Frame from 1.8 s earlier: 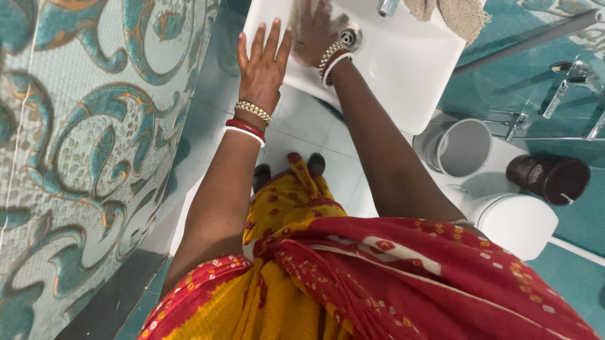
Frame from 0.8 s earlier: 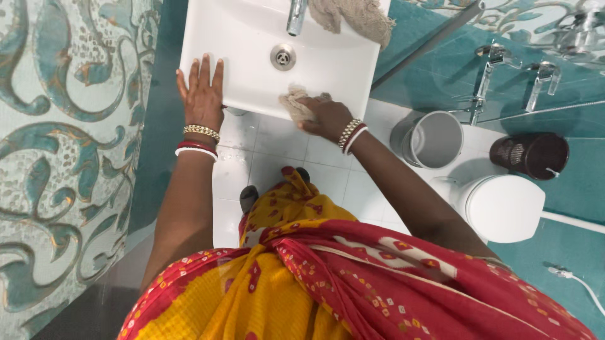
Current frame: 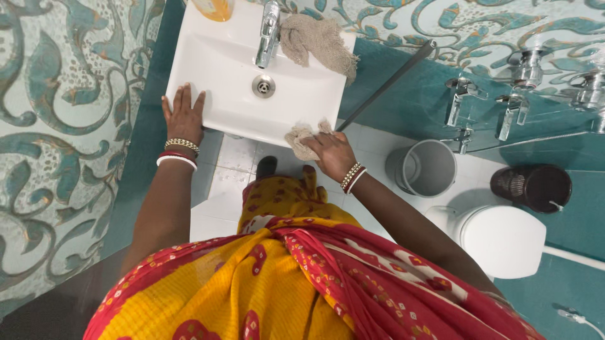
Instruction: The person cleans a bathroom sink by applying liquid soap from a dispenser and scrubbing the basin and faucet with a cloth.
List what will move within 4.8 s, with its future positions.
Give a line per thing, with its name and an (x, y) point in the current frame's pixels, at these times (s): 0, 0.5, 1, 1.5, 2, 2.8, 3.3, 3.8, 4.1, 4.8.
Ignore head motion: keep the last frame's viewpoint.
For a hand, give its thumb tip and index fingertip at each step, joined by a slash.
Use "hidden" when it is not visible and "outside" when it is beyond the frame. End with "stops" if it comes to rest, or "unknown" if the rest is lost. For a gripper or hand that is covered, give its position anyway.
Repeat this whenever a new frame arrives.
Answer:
small beige cleaning cloth: (306, 140) (294, 118) (298, 124) (291, 131) (291, 134) (282, 129) (298, 116) (188, 109) (244, 120) (185, 50)
grey-brown knitted rag: (317, 42) (317, 42) (322, 32) (245, 125) (208, 210) (189, 196) (212, 160) stops
left hand: (193, 116)/(202, 92) (266, 111)/(269, 96) (326, 45)/(337, 27) (232, 134)/(244, 127) (197, 223)/(202, 210) (189, 228)/(187, 205) (194, 228)/(191, 223) (188, 151)/(176, 138) (177, 87)/(153, 62) (171, 79)/(151, 52)
right hand: (317, 160)/(303, 139) (296, 142)/(289, 119) (301, 139)/(293, 122) (291, 151)/(290, 131) (297, 154)/(288, 130) (291, 145)/(280, 123) (308, 138)/(296, 115) (209, 131)/(198, 107) (246, 133)/(244, 113) (183, 85)/(183, 47)

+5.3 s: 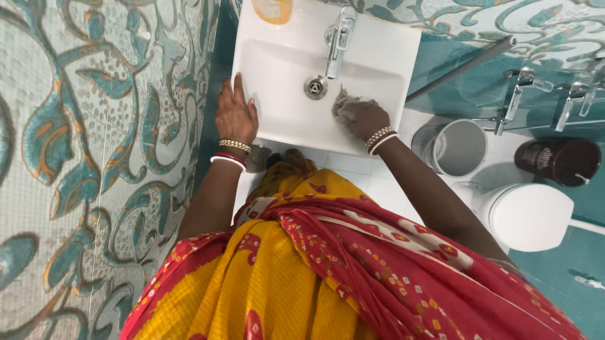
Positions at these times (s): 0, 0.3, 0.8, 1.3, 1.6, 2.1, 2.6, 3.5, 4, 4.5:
small beige cleaning cloth: (348, 108) (397, 52) (395, 41) (406, 49) (384, 152) (334, 22) (328, 55) (306, 96) (308, 23) (260, 50)
right hand: (345, 117)/(345, 106) (384, 56)/(403, 22) (374, 66)/(382, 27) (378, 77)/(397, 38) (374, 144)/(396, 130) (320, 44)/(334, 5) (322, 89)/(324, 51) (306, 113)/(302, 83) (288, 54)/(306, 17) (256, 83)/(251, 51)

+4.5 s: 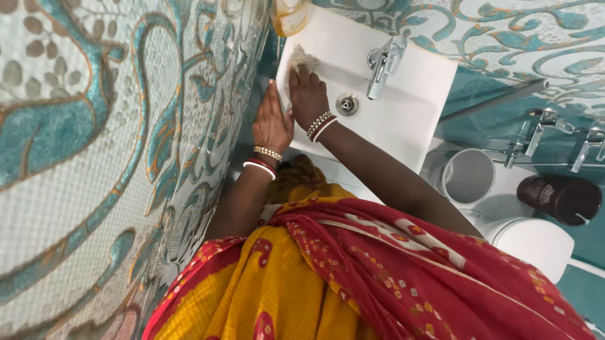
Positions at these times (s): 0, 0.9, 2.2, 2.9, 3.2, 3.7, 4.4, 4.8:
small beige cleaning cloth: (302, 64) (346, 38) (408, 77) (417, 87) (416, 117) (411, 125) (413, 82) (352, 74)
left hand: (290, 110)/(270, 80) (292, 113)/(273, 80) (295, 116)/(279, 85) (297, 116)/(282, 86) stops
right hand: (293, 95)/(293, 65) (327, 73)/(341, 27) (397, 90)/(410, 61) (402, 99)/(422, 62) (409, 129)/(453, 109) (406, 127)/(453, 108) (380, 95)/(411, 64) (334, 86)/(351, 59)

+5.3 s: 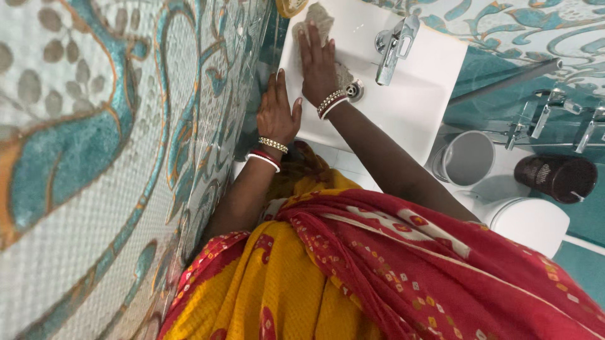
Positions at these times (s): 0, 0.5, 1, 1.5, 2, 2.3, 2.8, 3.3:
small beige cleaning cloth: (319, 40) (374, 104) (325, 136) (321, 109) (375, 121) (303, 102) (340, 154) (418, 197)
left hand: (298, 100)/(279, 71) (285, 109)/(268, 83) (281, 120)/(263, 98) (281, 121)/(259, 100) (280, 119)/(262, 97) (279, 116)/(262, 95) (276, 116)/(258, 94) (276, 122)/(254, 101)
right hand: (310, 70)/(307, 32) (344, 129)/(352, 100) (316, 152)/(313, 137) (296, 129)/(308, 96) (339, 140)/(354, 112) (282, 133)/(290, 100) (338, 177)/(325, 151) (408, 202)/(402, 190)

